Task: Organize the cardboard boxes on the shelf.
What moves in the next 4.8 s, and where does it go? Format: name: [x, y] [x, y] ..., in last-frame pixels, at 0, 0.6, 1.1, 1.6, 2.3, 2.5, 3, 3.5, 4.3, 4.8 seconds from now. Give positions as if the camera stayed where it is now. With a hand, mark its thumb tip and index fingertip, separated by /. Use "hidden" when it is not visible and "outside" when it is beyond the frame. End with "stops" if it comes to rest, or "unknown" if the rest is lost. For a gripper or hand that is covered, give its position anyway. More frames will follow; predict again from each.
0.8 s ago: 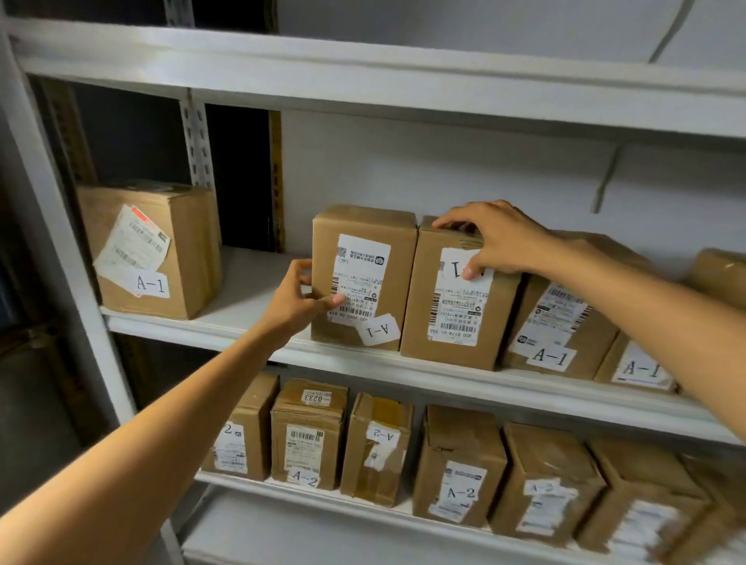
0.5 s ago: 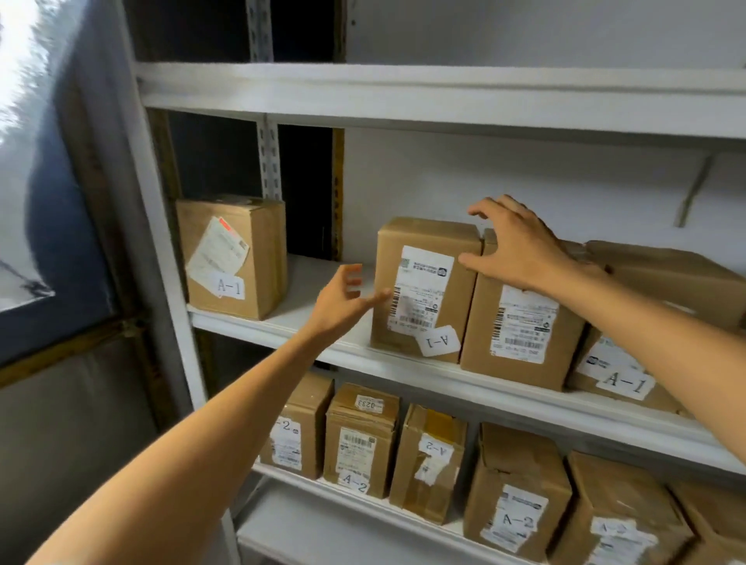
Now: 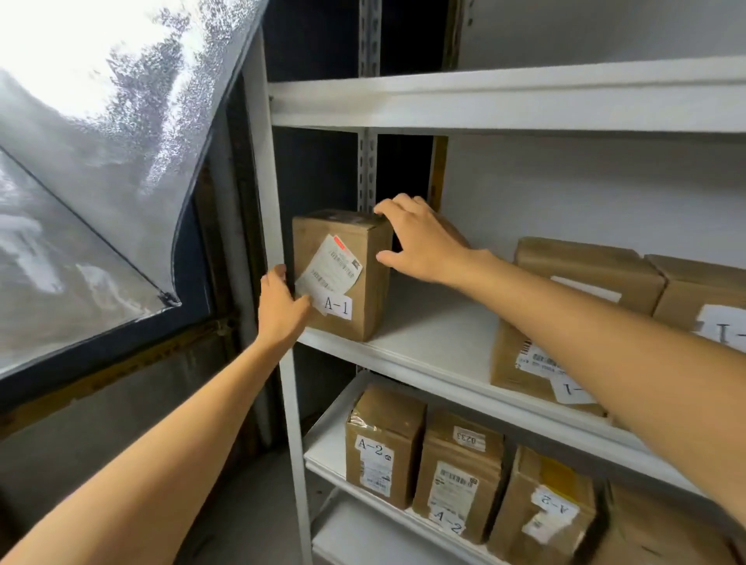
A-1 cardboard box with tilted red-marked label: [342, 274] [348, 277] [416, 295] [458, 304] [539, 359] stops
left hand: [311, 296]/[284, 264] [340, 307]/[305, 274] [396, 320]/[373, 289] [443, 348]/[412, 304] outside outside outside outside outside outside
right hand: [377, 249]/[375, 207] [369, 251]/[362, 223] [443, 269]/[436, 229] [495, 283]/[484, 233] outside outside unknown

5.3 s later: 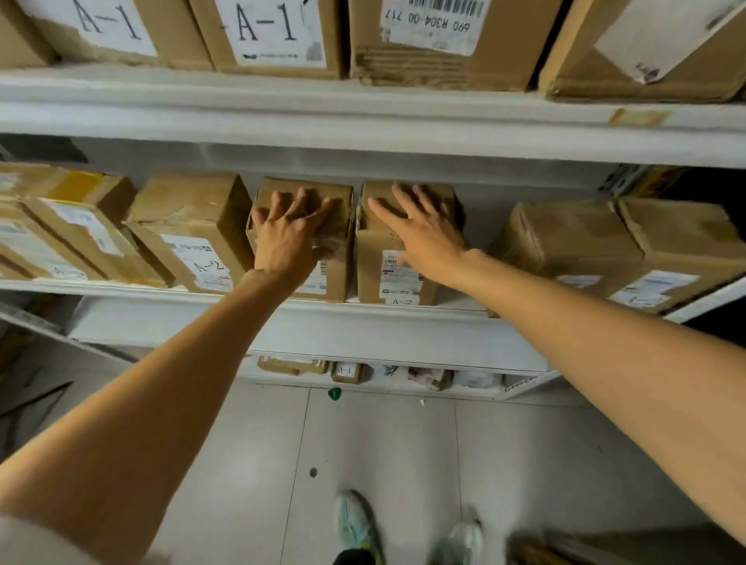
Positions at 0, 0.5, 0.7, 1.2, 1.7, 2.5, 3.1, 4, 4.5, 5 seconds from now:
A-2 cardboard box with taped corner: outside outside outside outside outside outside outside outside outside [11, 222]
A-2 cardboard box with small sticker on top: [29, 227] [29, 227] [29, 227] [29, 227] [29, 227] [29, 227] [29, 227] [30, 224] [93, 225] [112, 229]
narrow A-2 cardboard box with yellow tape: [96, 227] [96, 227] [96, 227] [96, 227] [96, 227] [181, 240] [175, 229] stops
A-2 cardboard box with plain top: [195, 231] [195, 231] [195, 231] [195, 231] [198, 234] [259, 242] [267, 231] stops
worn A-2 cardboard box with clear tape: [303, 240] [345, 243] [360, 245] stops
A-2 cardboard box with scuffed top: [404, 243] [447, 255] [460, 255] [461, 245] stops
left hand: [331, 250]/[332, 193] [368, 249]/[372, 203] [386, 249]/[392, 207] [255, 242]/[278, 198] [54, 223]/[54, 149] [169, 230]/[174, 171] outside outside outside outside
right hand: [408, 253]/[376, 193] [448, 258]/[421, 200] [462, 256]/[433, 199] [329, 258]/[310, 213] [173, 247]/[144, 178] [243, 243]/[216, 187] outside [5, 212]/outside [72, 214]/[14, 171] [94, 221]/[37, 175]

